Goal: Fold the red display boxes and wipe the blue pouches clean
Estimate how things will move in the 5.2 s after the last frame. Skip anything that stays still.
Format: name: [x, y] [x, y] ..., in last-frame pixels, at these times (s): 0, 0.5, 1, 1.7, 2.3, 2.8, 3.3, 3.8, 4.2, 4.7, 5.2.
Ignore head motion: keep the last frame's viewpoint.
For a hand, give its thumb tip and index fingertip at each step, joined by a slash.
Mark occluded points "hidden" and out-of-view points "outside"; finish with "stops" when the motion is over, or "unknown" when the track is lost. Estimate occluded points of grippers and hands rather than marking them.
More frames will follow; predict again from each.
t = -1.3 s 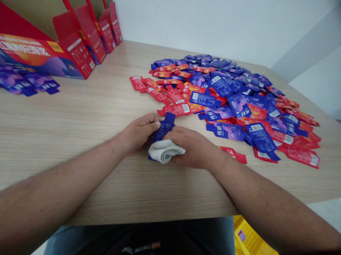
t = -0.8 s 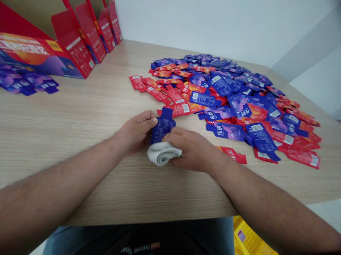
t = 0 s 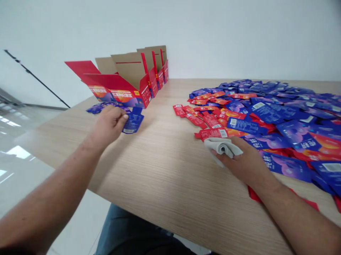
rolled white cloth: [222, 149] [215, 153] [199, 173] [193, 173] [196, 178] [204, 162] [218, 147] [209, 160] [217, 150] [202, 172] [212, 160]
blue pouch: [133, 122] [121, 112] stops
blue pouch: [285, 166] [285, 166] [285, 166] [286, 164] [228, 138] [198, 156] [206, 161] [203, 159] [205, 157] [204, 153] [201, 153]
left hand: [129, 116]/[125, 121] [124, 114]/[126, 114] [203, 141]/[203, 141] [260, 161]/[250, 150] [218, 128]/[214, 129] [202, 142]/[200, 142] [202, 149]/[201, 149] [203, 148]/[201, 148] [203, 147]/[200, 146] [201, 145]/[201, 144] [198, 144]/[198, 141]
right hand: [215, 149]/[217, 145] [211, 155]/[210, 151] [201, 181]/[200, 173] [196, 178]/[192, 162] [199, 182]/[200, 174] [208, 168]/[205, 157] [212, 152]/[216, 148] [210, 162]/[210, 155] [211, 157]/[213, 152] [209, 173]/[204, 167] [210, 165]/[208, 159]

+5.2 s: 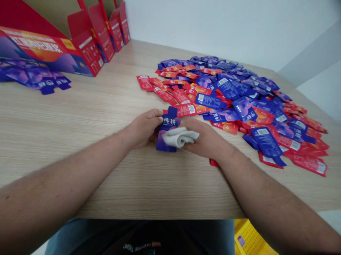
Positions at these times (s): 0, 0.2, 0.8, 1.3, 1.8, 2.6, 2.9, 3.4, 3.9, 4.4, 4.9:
rolled white cloth: [180, 137] [182, 133] [189, 119] [186, 122] [175, 139] [178, 132] [179, 131] [175, 145] [185, 127] [186, 122] [166, 159]
blue pouch: [168, 132] [167, 130] [169, 140] [168, 147] [166, 144] [171, 131] [171, 132] [170, 129] [169, 144] [170, 137] [171, 131]
left hand: [165, 122]/[165, 119] [164, 121]/[165, 116] [170, 129]/[166, 127] [169, 134]/[166, 132] [172, 130]/[169, 128] [167, 123]/[164, 121] [167, 123]/[164, 121] [167, 122]/[164, 120] [171, 129]/[168, 127] [169, 126]/[165, 123] [167, 124]/[164, 121]
right hand: [177, 143]/[176, 137] [178, 142]/[175, 135] [181, 128]/[184, 123] [180, 129]/[183, 124] [177, 142]/[177, 134] [175, 142]/[175, 134] [176, 140]/[176, 133] [178, 148]/[174, 141] [179, 131]/[181, 124] [177, 131]/[181, 125] [173, 155]/[170, 149]

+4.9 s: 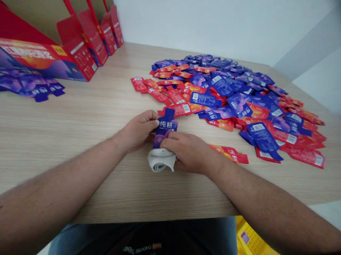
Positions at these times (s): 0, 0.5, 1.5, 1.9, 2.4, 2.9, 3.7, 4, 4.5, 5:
rolled white cloth: [161, 160] [172, 137] [179, 124] [179, 124] [185, 120] [178, 128] [176, 128] [178, 127] [184, 120] [180, 127]
blue pouch: [165, 132] [165, 132] [162, 145] [162, 142] [161, 125] [160, 132] [167, 136] [169, 138] stops
left hand: [161, 124]/[158, 122] [161, 124]/[158, 121] [165, 131]/[163, 130] [165, 129]/[161, 126] [158, 116]/[157, 115] [167, 123]/[167, 120] [165, 124]/[159, 126] [165, 126]/[161, 126] [166, 128]/[162, 128] [166, 129]/[163, 128]
right hand: [169, 156]/[166, 150] [171, 145]/[169, 137] [173, 129]/[175, 124] [172, 132]/[173, 126] [177, 123]/[178, 117] [169, 130]/[169, 122] [172, 132]/[175, 127] [172, 133]/[176, 127] [174, 127]/[178, 122] [173, 131]/[177, 126]

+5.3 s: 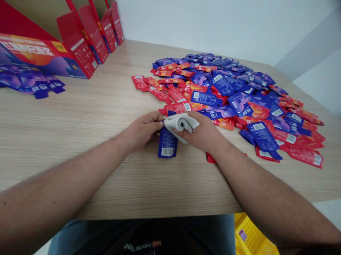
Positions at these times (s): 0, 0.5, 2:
rolled white cloth: [181, 125] [177, 131] [170, 142]
right hand: [173, 130]/[177, 124] [174, 132]/[177, 126] [172, 144]/[170, 137]

